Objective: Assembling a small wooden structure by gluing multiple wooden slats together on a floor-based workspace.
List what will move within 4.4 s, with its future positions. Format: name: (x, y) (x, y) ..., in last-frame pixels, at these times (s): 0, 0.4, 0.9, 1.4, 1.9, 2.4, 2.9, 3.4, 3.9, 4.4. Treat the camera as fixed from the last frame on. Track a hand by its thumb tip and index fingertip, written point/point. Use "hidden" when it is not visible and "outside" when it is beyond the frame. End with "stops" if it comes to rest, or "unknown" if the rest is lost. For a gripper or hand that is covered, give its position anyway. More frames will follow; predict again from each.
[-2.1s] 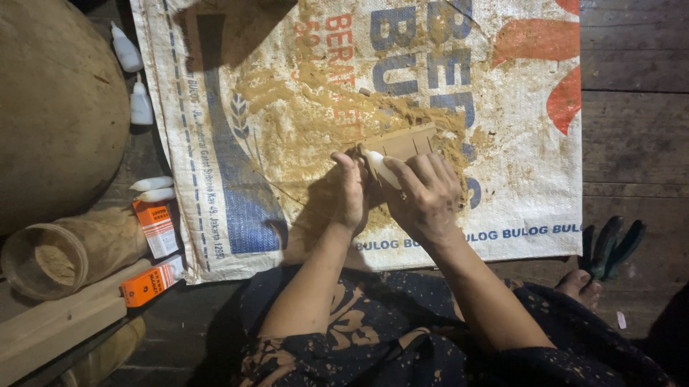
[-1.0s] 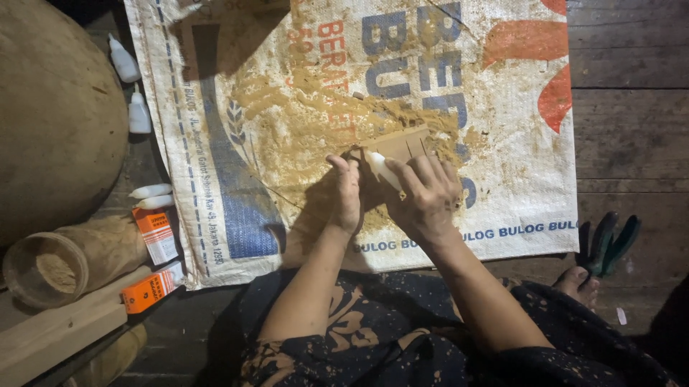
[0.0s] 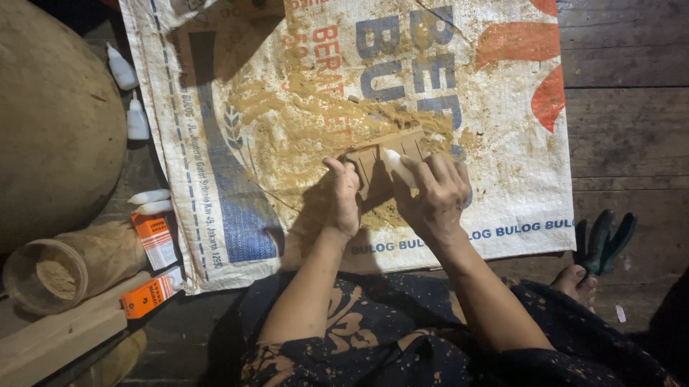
small slatted wooden box: (385, 160) (386, 161) (385, 160) (384, 162) (384, 162) (383, 162) (385, 163) (386, 162) (342, 133) (280, 124)
white glue bottle with orange label: (402, 169) (403, 167) (411, 165) (418, 163) (425, 162) (430, 160) (435, 160) (449, 153) (499, 147) (500, 143)
left hand: (324, 159)/(350, 183) (323, 163)/(350, 184) (322, 165)/(352, 184) (325, 170)/(354, 165) (322, 163)/(350, 182) (321, 169)/(355, 174) (321, 161)/(346, 186) (321, 162)/(344, 185) (360, 174)/(338, 171) (299, 134)/(277, 135)
right hand: (401, 170)/(404, 164) (404, 169)/(409, 162) (409, 165)/(415, 160) (414, 163)/(421, 158) (421, 161)/(427, 156) (427, 161)/(432, 155) (431, 159)/(438, 154) (445, 157)/(452, 149) (486, 155)/(515, 142) (395, 155)/(405, 134)

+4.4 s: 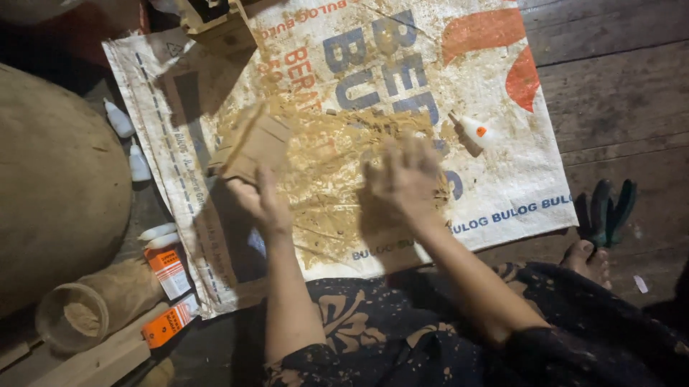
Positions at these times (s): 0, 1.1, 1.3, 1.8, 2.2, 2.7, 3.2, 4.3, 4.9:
small slatted wooden box: (254, 146) (346, 162) (346, 162) (357, 171) (324, 167) (351, 169) (356, 176) stops
left hand: (272, 153)/(254, 156) (333, 201)/(317, 173) (337, 193)/(308, 169) (342, 197)/(332, 214) (321, 177)/(308, 193) (349, 194)/(335, 195) (358, 204)/(340, 203) (357, 200)/(345, 189) (350, 202)/(338, 193)
right hand: (377, 156)/(382, 135) (384, 180)/(392, 170) (387, 180)/(393, 176) (387, 163)/(384, 158) (409, 166)/(418, 139) (412, 156)/(415, 152) (389, 176)/(394, 154) (386, 163)/(391, 151) (419, 158)/(425, 159)

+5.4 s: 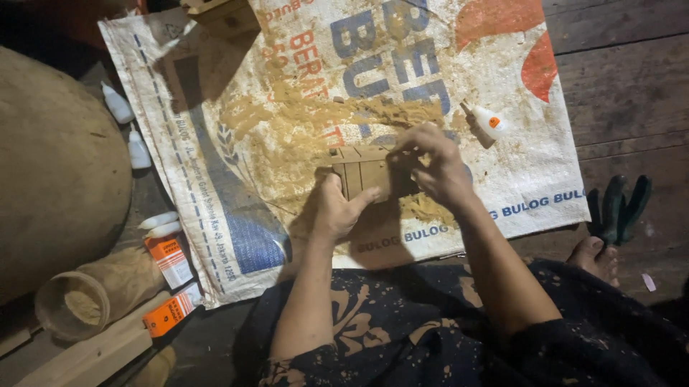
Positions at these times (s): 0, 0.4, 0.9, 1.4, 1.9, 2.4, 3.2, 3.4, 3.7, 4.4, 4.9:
small slatted wooden box: (371, 172) (374, 173) (374, 172) (371, 167) (377, 171) (382, 171) (374, 164) (379, 167) (383, 169) (372, 163) (384, 163)
right hand: (395, 161)/(396, 154) (390, 157)/(397, 150) (398, 137)/(403, 134) (432, 146)/(440, 150) (386, 155)/(386, 153) (382, 160)/(386, 136) (442, 145)/(443, 147) (417, 145)/(422, 148) (381, 164)/(384, 157) (434, 146)/(430, 140) (436, 135)/(445, 145)

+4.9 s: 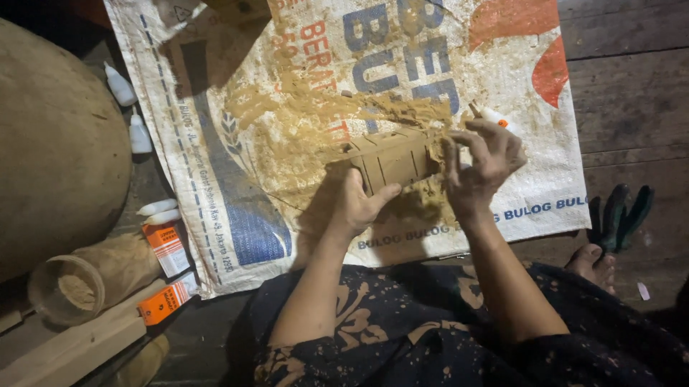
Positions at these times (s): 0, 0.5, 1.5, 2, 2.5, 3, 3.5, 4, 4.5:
small slatted wooden box: (389, 159) (389, 161) (395, 166) (353, 146) (376, 158) (382, 161) (375, 158) (380, 163) (381, 162)
left hand: (388, 194)/(372, 188) (398, 201)/(391, 182) (387, 208)/(376, 198) (359, 178)/(343, 184) (372, 194)/(359, 185) (375, 198)/(364, 191) (364, 194)/(356, 183) (377, 195)/(366, 184) (375, 199)/(366, 188)
right hand: (445, 133)/(452, 144) (368, 192)/(364, 156) (386, 139)/(395, 119) (436, 158)/(440, 159) (430, 148)/(434, 142) (417, 153)/(426, 129) (435, 157)/(438, 154) (411, 152)/(419, 147) (416, 131)/(419, 126)

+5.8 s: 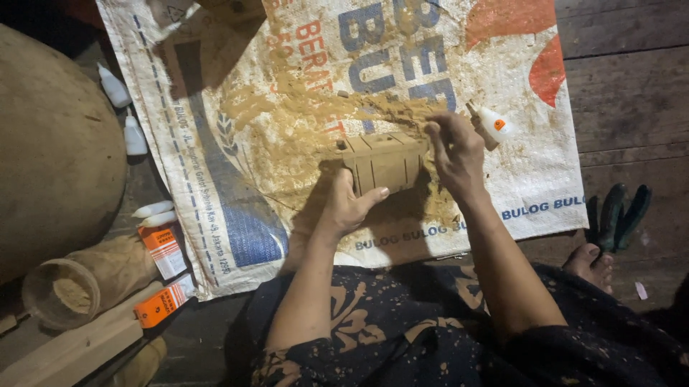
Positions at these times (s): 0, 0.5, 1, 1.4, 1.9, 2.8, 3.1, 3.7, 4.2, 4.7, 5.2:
left hand: (376, 196)/(364, 187) (377, 191)/(361, 184) (372, 198)/(369, 191) (388, 180)/(362, 183) (386, 190)/(363, 193) (401, 204)/(381, 177) (397, 212)/(375, 177) (384, 190)/(364, 185) (382, 190)/(366, 188) (377, 200)/(365, 198) (377, 202)/(369, 192)
right hand: (428, 129)/(429, 124) (441, 142)/(443, 143) (388, 144)/(391, 137) (432, 131)/(432, 128) (444, 148)/(449, 154) (363, 203)/(354, 160) (377, 200)/(365, 162) (440, 150)/(434, 148) (447, 141)/(451, 146) (392, 147)/(395, 144) (380, 142)/(385, 138)

